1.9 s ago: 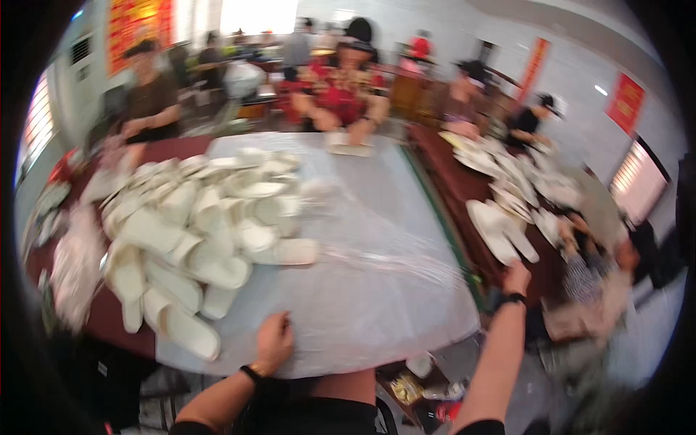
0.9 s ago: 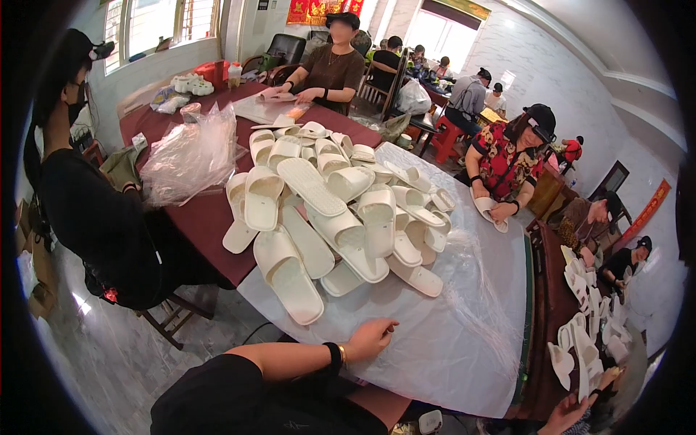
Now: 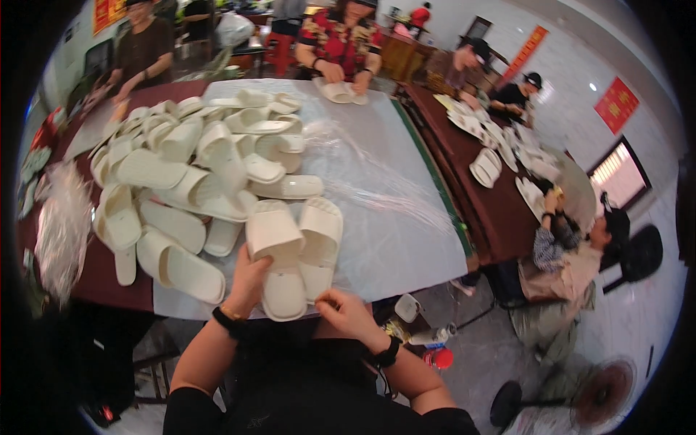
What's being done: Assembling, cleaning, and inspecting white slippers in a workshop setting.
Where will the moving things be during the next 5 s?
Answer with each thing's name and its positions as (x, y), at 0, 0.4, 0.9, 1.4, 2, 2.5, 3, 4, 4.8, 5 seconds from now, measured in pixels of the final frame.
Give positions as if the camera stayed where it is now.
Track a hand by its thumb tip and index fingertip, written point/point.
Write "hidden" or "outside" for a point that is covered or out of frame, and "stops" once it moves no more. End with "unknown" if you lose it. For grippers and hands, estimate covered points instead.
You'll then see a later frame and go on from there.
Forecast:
white slipper: (277, 259) (271, 263) (293, 261) (285, 267) (288, 267) (293, 263) stops
white slipper: (320, 248) (317, 252) (351, 250) (338, 262) stops
thin clear plastic tie: hidden hidden hidden hidden (403, 224) (342, 259) (348, 282) (316, 322) (306, 312) (304, 309)
left hand: (271, 259)/(262, 240) (264, 266)/(255, 245) (284, 261)/(272, 241) (280, 273)/(257, 241) (276, 275)/(262, 242) (327, 270)/(329, 266) (342, 280)/(344, 282) (301, 321)/(299, 319) (297, 307)/(297, 305) (302, 303)/(302, 300)
right hand: (319, 305)/(319, 302) (328, 252)/(341, 238) (371, 241)/(376, 237) (363, 256)/(359, 247) (395, 234)/(395, 232) (354, 263)/(353, 263) (355, 298)/(354, 298) (328, 334)/(330, 329) (312, 321)/(315, 317) (309, 322)/(310, 318)

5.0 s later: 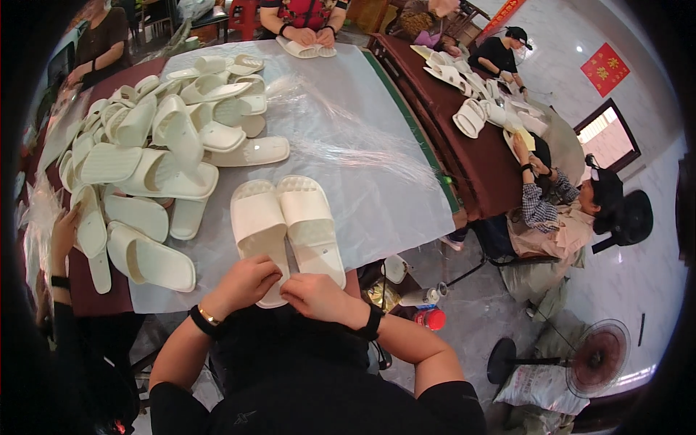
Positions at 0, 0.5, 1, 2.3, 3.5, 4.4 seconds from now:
white slipper: (260, 234) (260, 234) (260, 234) (264, 243) (264, 245) (272, 251)
thin clear plastic tie: (281, 285) (290, 247) (299, 263) (275, 228) (278, 236) (281, 221)
left hand: (277, 279)/(277, 276) (276, 269)/(281, 253) (277, 277)/(276, 275) (242, 205)/(237, 197) (260, 229)/(243, 209) (271, 204)/(259, 210)
right hand: (287, 300)/(288, 295) (301, 250)/(302, 248) (321, 267)/(320, 263) (306, 249)/(307, 249) (292, 241)/(295, 241) (294, 244)/(295, 243)

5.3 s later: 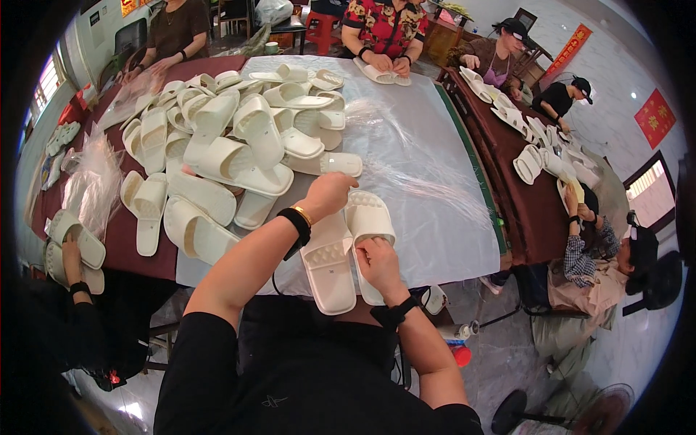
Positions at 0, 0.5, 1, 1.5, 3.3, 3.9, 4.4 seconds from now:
left hand: (347, 189)/(354, 186) (362, 205)/(373, 204) (357, 196)/(356, 196) (345, 212)/(345, 209) (338, 206)/(341, 201) stops
right hand: (360, 250)/(362, 249) (353, 253)/(355, 250) (353, 252)/(354, 248) (360, 202)/(360, 190) (355, 211)/(353, 210) stops

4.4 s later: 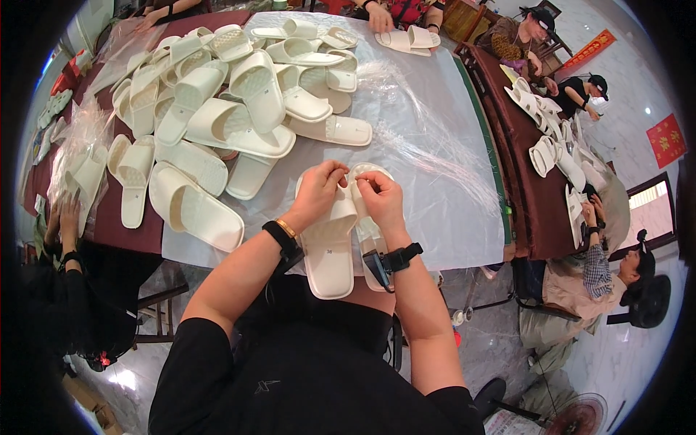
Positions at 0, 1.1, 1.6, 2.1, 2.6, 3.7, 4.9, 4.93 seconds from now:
white slipper: (328, 239) (328, 239) (328, 239) (328, 239) (328, 239) (328, 239) (306, 206) (308, 205)
white slipper: (373, 226) (373, 226) (373, 226) (373, 226) (373, 226) (373, 226) (341, 256) (340, 257)
left hand: (342, 173)/(346, 174) (352, 182)/(351, 180) (355, 184)/(354, 181) (357, 184)/(354, 181) (354, 186)/(351, 183) (343, 180)/(339, 169) (335, 236)/(327, 229) (336, 237)/(329, 229)
right hand: (362, 182)/(359, 180) (366, 183)/(364, 184) (367, 185)/(365, 186) (366, 184)/(364, 185) (361, 184)/(362, 183) (367, 186)/(369, 184) (407, 216)/(396, 226) (408, 216)/(397, 226)

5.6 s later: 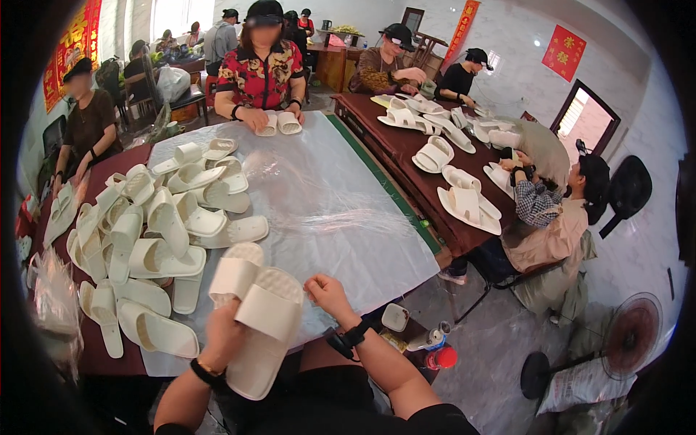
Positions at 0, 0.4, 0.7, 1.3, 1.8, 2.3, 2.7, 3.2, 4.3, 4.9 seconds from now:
white slipper: (233, 283) (115, 192) (117, 218) (117, 236) stops
white slipper: (264, 332) (149, 226) (154, 220) (167, 226) stops
white slipper: (470, 187) (470, 187) (470, 187) (470, 187) (360, 228) (239, 323) (243, 317) (248, 316) (253, 314) (257, 314)
white slipper: (468, 210) (468, 210) (468, 210) (466, 216) (368, 216) (266, 289) (266, 303) (276, 294) stops
left hand: (245, 315)/(245, 309) (126, 218)/(121, 201) (141, 257)/(130, 233) (168, 296)/(161, 271) (250, 330)/(241, 301) (236, 321)/(212, 300) (242, 312)/(221, 297) (245, 320)/(225, 297) (247, 322)/(228, 299) (252, 325)/(233, 300)
right hand: (308, 281)/(305, 287) (309, 279)/(306, 282) (419, 223)/(425, 214) (458, 217)/(468, 214) (395, 222)/(395, 211) (307, 288)/(308, 267) (310, 311)/(310, 291) (318, 257)/(317, 237) (401, 194)/(404, 195) (407, 183)/(409, 187)

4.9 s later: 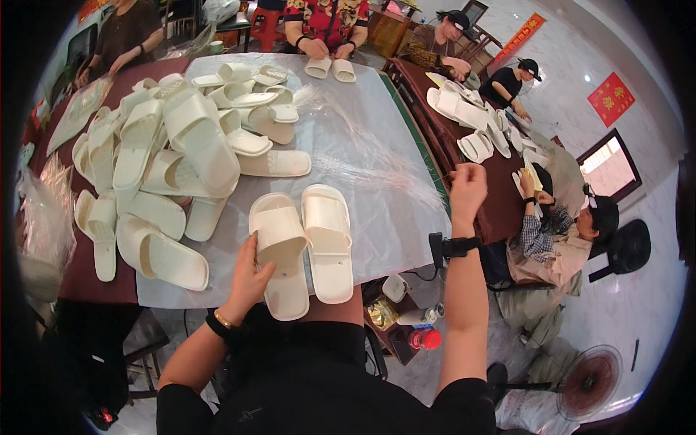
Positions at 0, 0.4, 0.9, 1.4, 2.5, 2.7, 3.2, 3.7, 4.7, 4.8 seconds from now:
thin clear plastic tie: (444, 176) (359, 250) (314, 304) (320, 318) (303, 260) (285, 266) (283, 264) (307, 267) (265, 235) (265, 236)
left hand: (270, 265)/(255, 235) (273, 266)/(264, 240) (300, 309)/(298, 300) (308, 327)/(303, 327) (244, 254)/(240, 242) (248, 262)/(242, 246) (247, 262)/(237, 241) (289, 282)/(290, 260) (242, 226)/(241, 224) (243, 228)/(242, 228)
right hand: (462, 165)/(461, 169) (365, 254)/(367, 250) (331, 309)/(332, 305) (333, 313)/(337, 311) (314, 270)/(309, 259) (289, 269)/(287, 253) (289, 262)/(295, 263) (324, 274)/(327, 273) (290, 248)/(297, 252) (290, 248)/(297, 252)

